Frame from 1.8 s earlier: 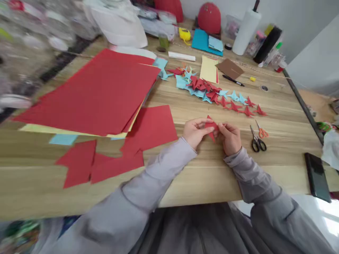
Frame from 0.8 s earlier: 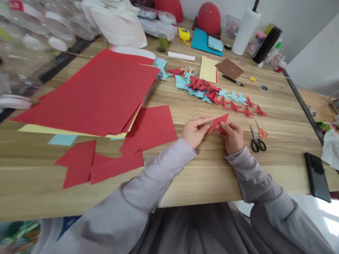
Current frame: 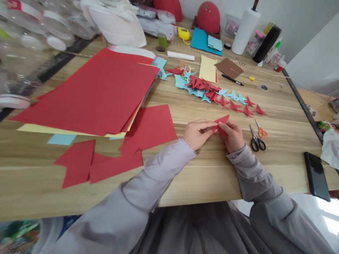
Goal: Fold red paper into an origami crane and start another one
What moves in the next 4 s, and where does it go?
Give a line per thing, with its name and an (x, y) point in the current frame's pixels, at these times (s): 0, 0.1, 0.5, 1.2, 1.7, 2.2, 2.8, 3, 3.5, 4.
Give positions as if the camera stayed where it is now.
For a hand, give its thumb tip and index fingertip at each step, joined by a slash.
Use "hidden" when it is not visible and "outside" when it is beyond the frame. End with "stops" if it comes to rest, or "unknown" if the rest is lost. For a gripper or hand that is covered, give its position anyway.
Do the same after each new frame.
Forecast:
partly folded red paper crane: (222, 122) (222, 122) (220, 125) (218, 127) (218, 127) (218, 128) (219, 129) stops
left hand: (216, 129)/(220, 126) (216, 127)/(218, 126) (216, 125)/(213, 125) (216, 124)/(208, 125) (216, 122)/(209, 123) (215, 123)/(209, 124) (216, 123)/(203, 121) (218, 127)/(205, 122) (216, 128)/(213, 121) (218, 127)/(209, 123)
right hand: (218, 122)/(218, 125) (218, 122)/(218, 124) (216, 125)/(214, 125) (211, 127)/(211, 129) (211, 128)/(210, 128) (210, 128)/(211, 131) (212, 129)/(212, 132) (212, 129)/(212, 133) (214, 130)/(214, 134) (211, 131)/(211, 132)

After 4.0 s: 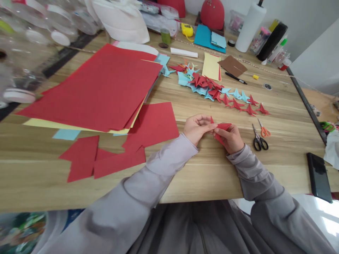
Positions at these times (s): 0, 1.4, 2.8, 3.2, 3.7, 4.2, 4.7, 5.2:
partly folded red paper crane: (220, 129) (221, 128) (212, 117) (212, 118) (214, 118) (214, 118) (214, 118) (219, 118)
right hand: (213, 129)/(214, 130) (216, 129)/(214, 129) (220, 121)/(220, 125) (219, 122)/(219, 126) (216, 125)/(216, 129) (214, 128)/(214, 131) (214, 129)/(215, 131) (218, 124)/(218, 127)

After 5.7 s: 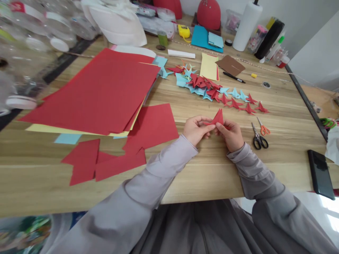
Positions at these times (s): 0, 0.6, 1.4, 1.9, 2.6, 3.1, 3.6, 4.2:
partly folded red paper crane: (218, 119) (219, 119) (219, 119) (213, 115) (210, 119) (210, 122) (210, 122) (206, 119)
left hand: (220, 126)/(213, 122) (219, 128)/(216, 122) (219, 126)/(215, 121) (214, 120)/(209, 115) (218, 123)/(214, 122) (219, 127)/(215, 120) (218, 124)/(213, 118) (215, 126)/(210, 112)
right hand: (216, 123)/(215, 129) (218, 124)/(218, 129) (218, 122)/(219, 128) (218, 122)/(216, 125) (219, 121)/(216, 130) (217, 122)/(216, 129) (222, 119)/(219, 127) (211, 130)/(211, 132)

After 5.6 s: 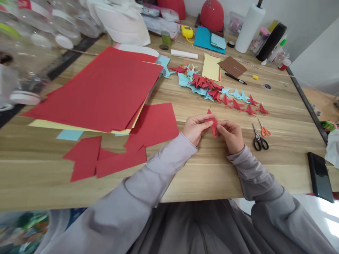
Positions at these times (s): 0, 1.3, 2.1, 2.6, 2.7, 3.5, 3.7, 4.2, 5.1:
left hand: (216, 122)/(214, 116) (216, 122)/(213, 112) (219, 123)/(214, 119) (220, 124)/(216, 121) (220, 125)/(216, 121) (220, 125)/(215, 121) (221, 125)/(216, 122) (220, 125)/(214, 121) (222, 129)/(218, 122)
right hand: (216, 125)/(215, 128) (216, 129)/(211, 128) (217, 126)/(220, 125) (217, 125)/(219, 129) (217, 126)/(219, 129) (219, 127)/(217, 129) (226, 121)/(219, 129) (219, 124)/(217, 129) (220, 124)/(220, 129)

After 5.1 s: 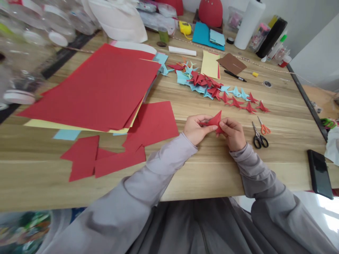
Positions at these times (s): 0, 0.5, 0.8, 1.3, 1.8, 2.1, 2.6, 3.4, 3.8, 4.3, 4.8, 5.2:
partly folded red paper crane: (217, 121) (213, 116) (212, 117) (210, 118) (209, 117) (211, 119) (210, 118) (210, 117) (209, 117) (210, 118) (211, 119) (212, 120)
left hand: (221, 127)/(217, 120) (218, 122)/(213, 119) (219, 121)/(213, 119) (220, 123)/(213, 122) (218, 121)/(212, 119) (219, 126)/(213, 117) (215, 120)/(210, 110) (216, 123)/(212, 117) (216, 121)/(212, 117) (218, 126)/(214, 116) (220, 127)/(215, 118) (219, 128)/(217, 114)
right hand: (220, 122)/(219, 128) (214, 124)/(215, 128) (212, 126)/(213, 130) (211, 127)/(214, 130) (217, 121)/(217, 128) (221, 119)/(219, 126) (215, 124)/(216, 120) (216, 123)/(217, 124) (215, 124)/(217, 125) (217, 123)/(218, 125) stops

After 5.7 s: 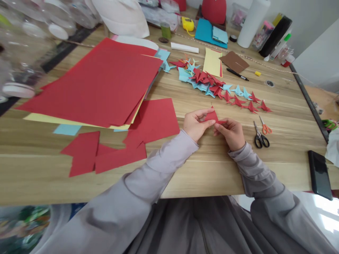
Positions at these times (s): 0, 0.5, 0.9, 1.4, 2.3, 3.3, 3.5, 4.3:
partly folded red paper crane: (212, 116) (213, 117) (214, 117) (212, 116) (213, 118) (218, 114) (220, 113) (224, 118)
left hand: (218, 122)/(215, 109) (219, 123)/(216, 111) (217, 120)/(215, 110) (218, 121)/(213, 108) (215, 114)/(214, 110) (212, 109)/(213, 109) (215, 114)/(214, 114) (219, 125)/(216, 118)
right hand: (214, 124)/(216, 125) (217, 126)/(219, 125) (216, 125)/(217, 126) (223, 117)/(219, 125) stops

